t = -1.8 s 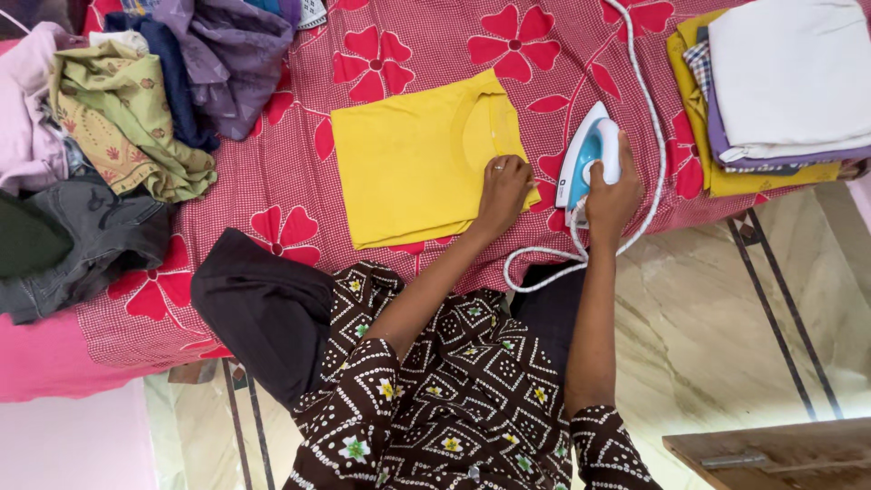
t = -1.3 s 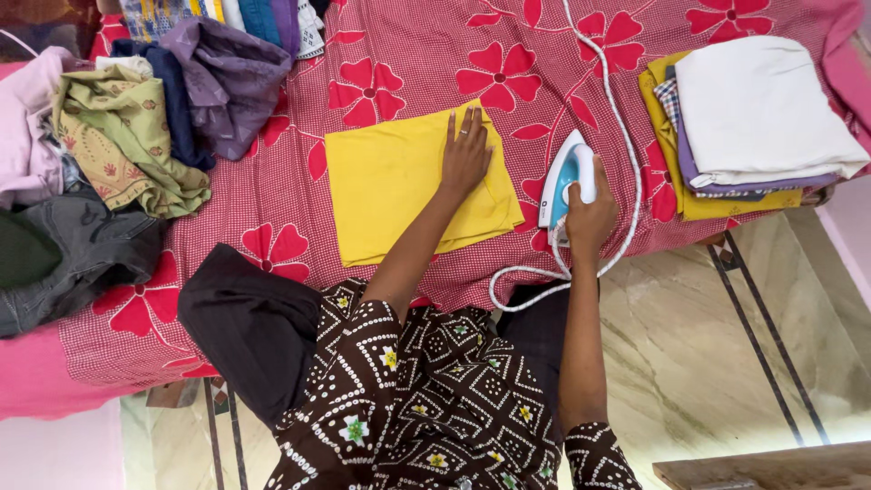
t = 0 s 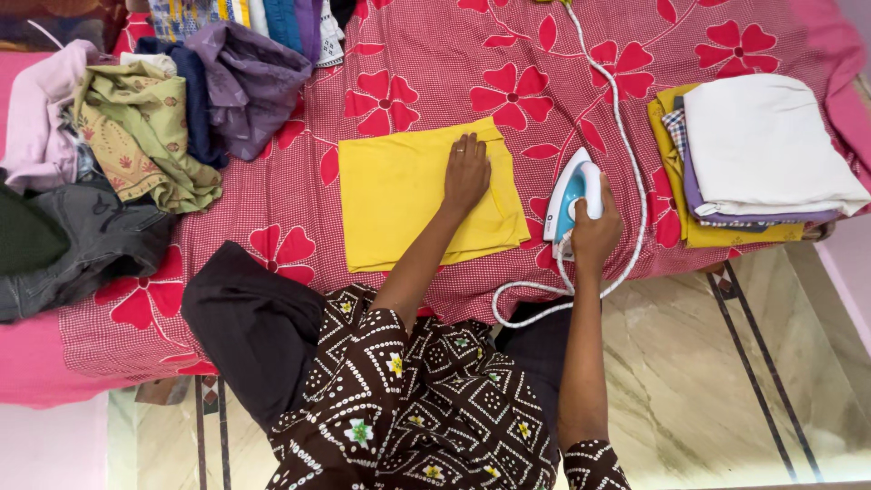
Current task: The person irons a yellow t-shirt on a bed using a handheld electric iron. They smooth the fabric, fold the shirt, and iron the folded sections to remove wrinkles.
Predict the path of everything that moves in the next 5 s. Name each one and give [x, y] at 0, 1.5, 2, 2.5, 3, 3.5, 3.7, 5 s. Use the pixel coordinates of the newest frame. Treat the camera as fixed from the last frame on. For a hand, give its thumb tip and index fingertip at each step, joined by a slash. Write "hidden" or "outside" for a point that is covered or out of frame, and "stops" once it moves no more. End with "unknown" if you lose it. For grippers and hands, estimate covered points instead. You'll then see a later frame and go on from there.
white and teal electric iron: [573, 203] [483, 180] [497, 183] [524, 192] [553, 184] [554, 183] [556, 183] [492, 211]
left hand: [487, 162]/[480, 142] [462, 213]/[449, 182] [463, 217]/[449, 186] [464, 213]/[451, 182] [476, 214]/[463, 183] [508, 303]/[510, 262] [458, 280]/[449, 243] [458, 296]/[459, 256]
right hand: [582, 199]/[602, 171] [491, 175]/[504, 147] [508, 176]/[521, 151] [536, 185]/[551, 159] [562, 182]/[579, 154] [568, 182]/[582, 155] [572, 185]/[587, 156] [508, 207]/[519, 179]

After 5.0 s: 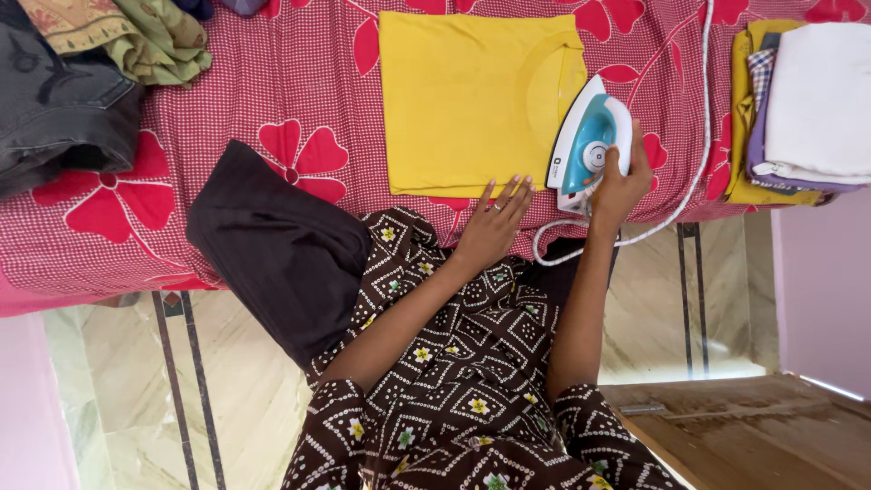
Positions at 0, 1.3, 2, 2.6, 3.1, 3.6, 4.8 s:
white and teal electric iron: [589, 147] [639, 157] [542, 171] [511, 131] [521, 100] [513, 113] [494, 104]
left hand: [513, 228]/[530, 187] [518, 230]/[538, 191] [512, 225]/[491, 174] [492, 219]/[463, 171] [499, 219]/[466, 170] stops
right hand: [613, 149]/[637, 119] [666, 158]/[691, 133] [565, 181]/[586, 147] [529, 129]/[544, 91] [539, 89]/[561, 55] [531, 106]/[547, 68] [513, 98]/[523, 59]

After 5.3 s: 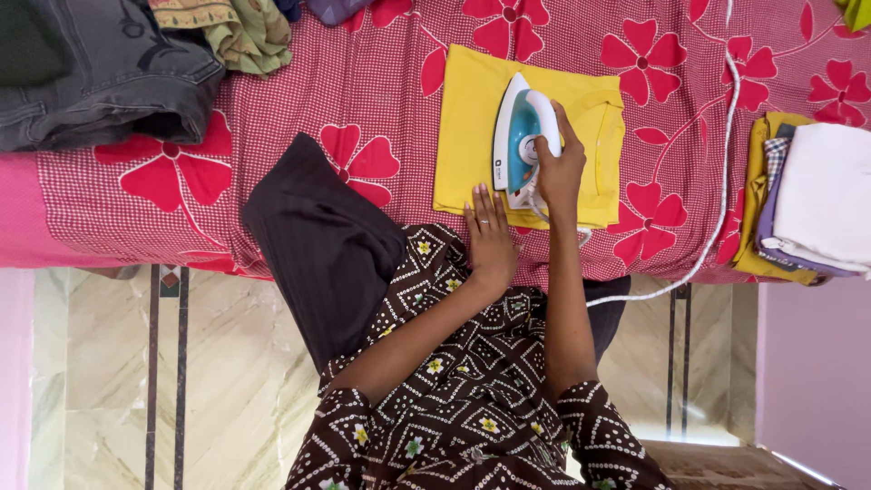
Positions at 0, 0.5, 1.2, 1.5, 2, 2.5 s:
white and teal electric iron: [523, 140] [519, 129] [512, 130] [512, 115] [508, 115] [503, 118]
right hand: [539, 140]/[554, 103] [535, 125]/[549, 88] [525, 125]/[538, 88] [527, 107]/[536, 70] [524, 107]/[532, 70] [519, 110]/[529, 72]

